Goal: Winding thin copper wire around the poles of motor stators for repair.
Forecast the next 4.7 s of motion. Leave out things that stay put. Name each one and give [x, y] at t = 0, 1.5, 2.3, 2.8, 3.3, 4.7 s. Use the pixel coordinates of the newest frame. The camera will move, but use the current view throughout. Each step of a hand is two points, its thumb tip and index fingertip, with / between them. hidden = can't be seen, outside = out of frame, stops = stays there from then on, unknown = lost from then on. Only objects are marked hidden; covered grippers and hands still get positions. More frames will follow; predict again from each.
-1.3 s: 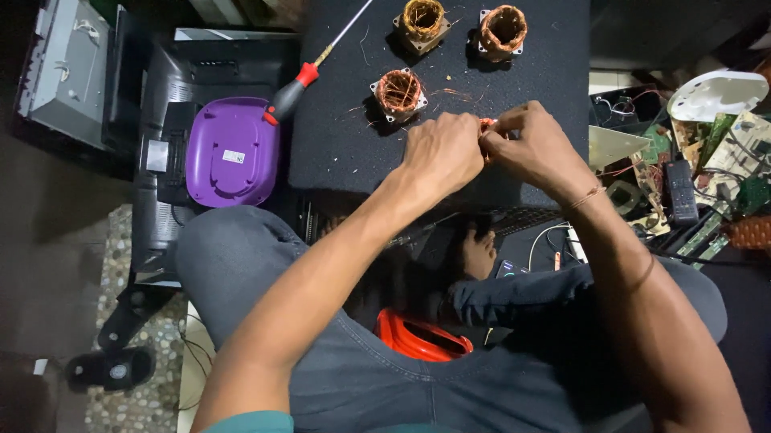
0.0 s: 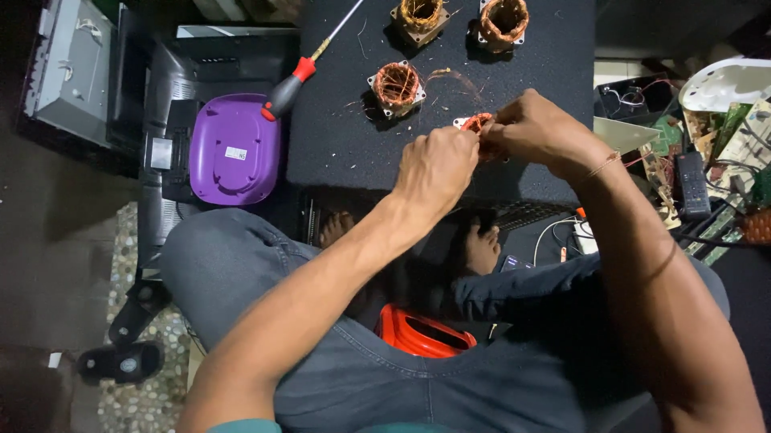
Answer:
left hand: [470, 147]/[465, 158] [479, 140]/[471, 151] [474, 135]/[475, 144] [479, 135]/[477, 142] [482, 127]/[474, 145] [415, 57]/[406, 78]
right hand: [478, 133]/[483, 147] [481, 130]/[481, 146] [486, 134]/[482, 148] [489, 129]/[485, 136] [487, 128]/[484, 129] [473, 132]/[474, 123]

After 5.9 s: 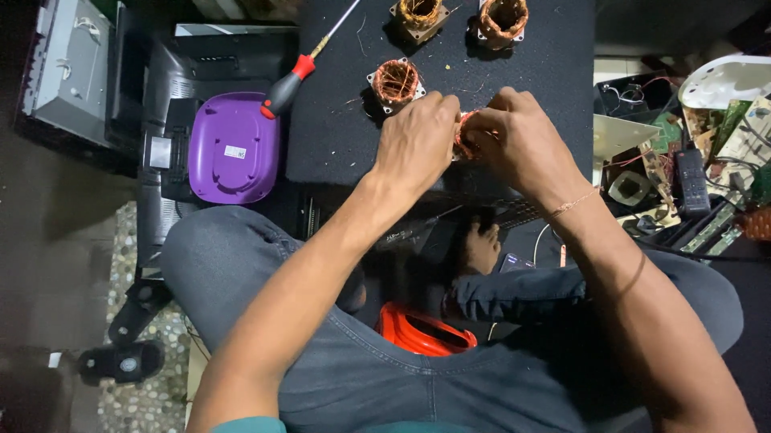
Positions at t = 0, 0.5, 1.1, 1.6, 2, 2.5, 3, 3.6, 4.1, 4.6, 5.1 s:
left hand: [449, 122]/[450, 126] [460, 120]/[452, 123] [457, 112]/[449, 120] [463, 120]/[447, 123] [465, 116]/[456, 116] [460, 107]/[460, 100] [463, 106]/[464, 95] [452, 115]/[453, 125] [459, 114]/[453, 123] [468, 131]/[446, 135] [462, 167]/[448, 161]
right hand: [473, 139]/[471, 134] [470, 136]/[478, 144] [461, 144]/[479, 130] [450, 128]/[479, 132] [479, 132]/[475, 146] [478, 127]/[482, 144] [477, 115]/[473, 130] [482, 129]/[486, 138] [483, 126]/[468, 140] [467, 131]/[466, 129] [460, 124]/[462, 125]

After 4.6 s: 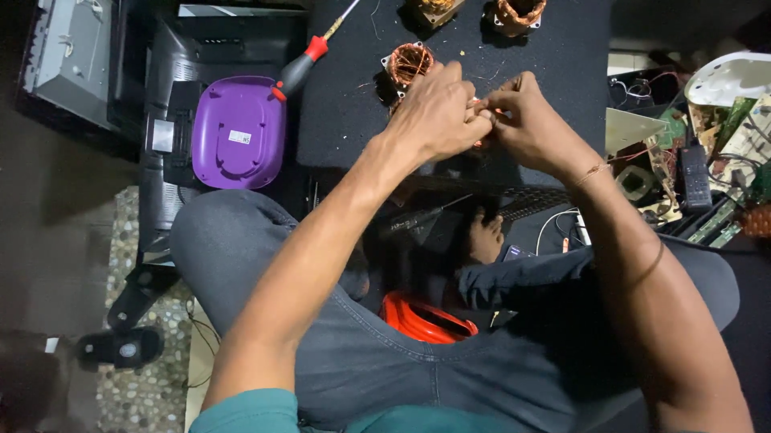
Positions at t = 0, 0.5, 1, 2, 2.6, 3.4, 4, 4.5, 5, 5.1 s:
left hand: [482, 118]/[459, 122] [476, 154]/[461, 148] [473, 140]/[474, 112] [477, 122]/[462, 152] [392, 62]/[393, 81] [414, 63]/[392, 39] [468, 100]/[457, 105] [461, 88]/[458, 96] [467, 91]/[470, 91] [466, 93]/[469, 94]
right hand: [480, 118]/[479, 117] [474, 111]/[475, 113] [475, 110]/[476, 109] [476, 110]/[477, 106] [480, 113]/[476, 108] [462, 108]/[473, 101] [447, 153]/[489, 89] [455, 143]/[480, 83] [499, 126]/[476, 86] [506, 121]/[481, 87]

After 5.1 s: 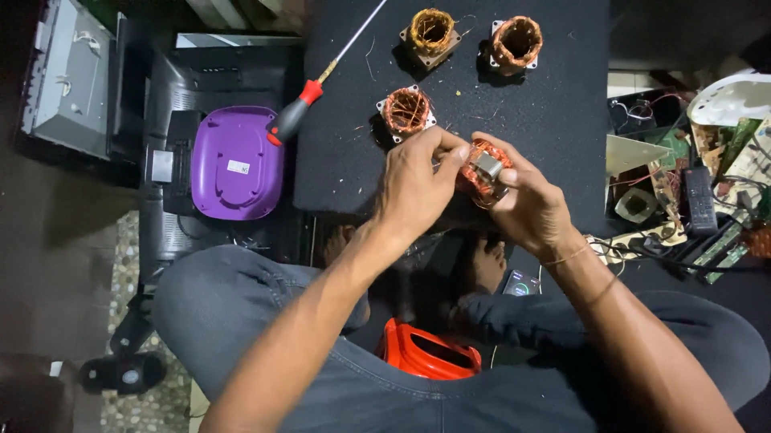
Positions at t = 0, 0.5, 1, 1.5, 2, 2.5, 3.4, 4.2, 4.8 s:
stator with reddish-orange copper windings: [484, 171] [483, 161] [485, 165] [491, 190] [491, 189] [499, 188] stops
left hand: [461, 150]/[464, 150] [462, 148]/[472, 141] [465, 146]/[469, 144] [485, 173]/[488, 171] [486, 170]/[490, 167] [487, 178]/[493, 172] [480, 187]/[483, 187] [486, 189]/[486, 195] [481, 194]/[484, 194]
right hand: [503, 179]/[476, 137] [514, 140]/[473, 139] [517, 131]/[471, 149] [508, 181]/[514, 215] [515, 181]/[517, 177] [529, 176]/[516, 184] [512, 200]/[499, 190] [507, 192]/[506, 180] [503, 185]/[507, 175]

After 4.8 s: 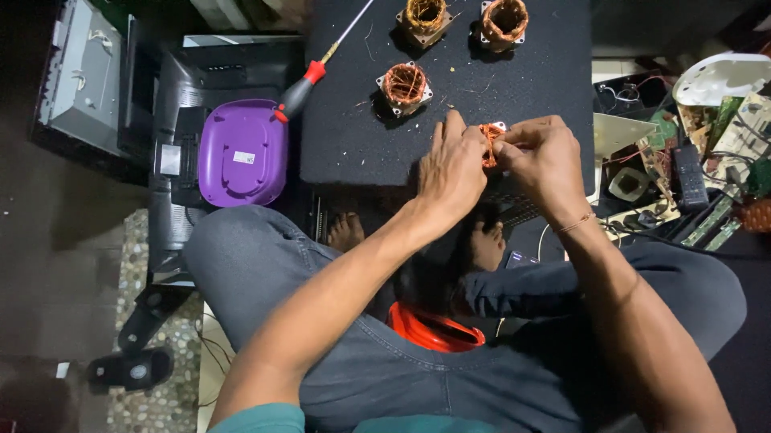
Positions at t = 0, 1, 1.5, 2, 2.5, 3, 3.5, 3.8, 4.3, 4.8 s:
left hand: [476, 154]/[478, 155] [478, 152]/[472, 157] [485, 149]/[477, 153] [482, 152]/[486, 152] [483, 150]/[486, 150] [484, 147]/[489, 147] [486, 151]/[491, 148] [486, 150]/[494, 146] [483, 150]/[488, 148] [478, 142]/[481, 138]
right hand: [495, 147]/[499, 138] [496, 143]/[504, 143] [505, 144]/[512, 148] [506, 146]/[515, 143] [500, 148]/[510, 152] [516, 140]/[520, 137] [521, 133]/[530, 128] [517, 132]/[532, 126] [527, 131]/[525, 119] [542, 120]/[538, 119]

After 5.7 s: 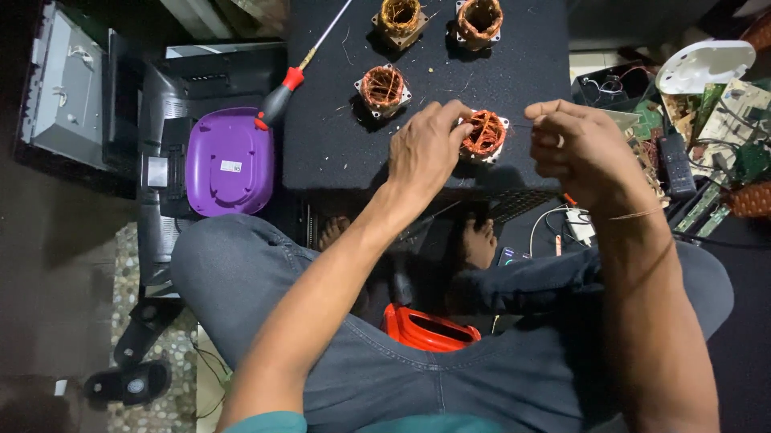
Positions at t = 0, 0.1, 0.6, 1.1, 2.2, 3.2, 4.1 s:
left hand: [468, 127]/[465, 116] [467, 127]/[463, 115] [462, 120]/[453, 121] [465, 112]/[483, 97] [468, 130]/[468, 130] [475, 142]/[478, 149] [475, 144]/[476, 151]
right hand: [536, 119]/[527, 113] [539, 139]/[523, 136] [558, 131]/[542, 145] [541, 134]/[515, 138] [498, 144]/[485, 133] [501, 131]/[498, 124] [491, 146]/[493, 139]

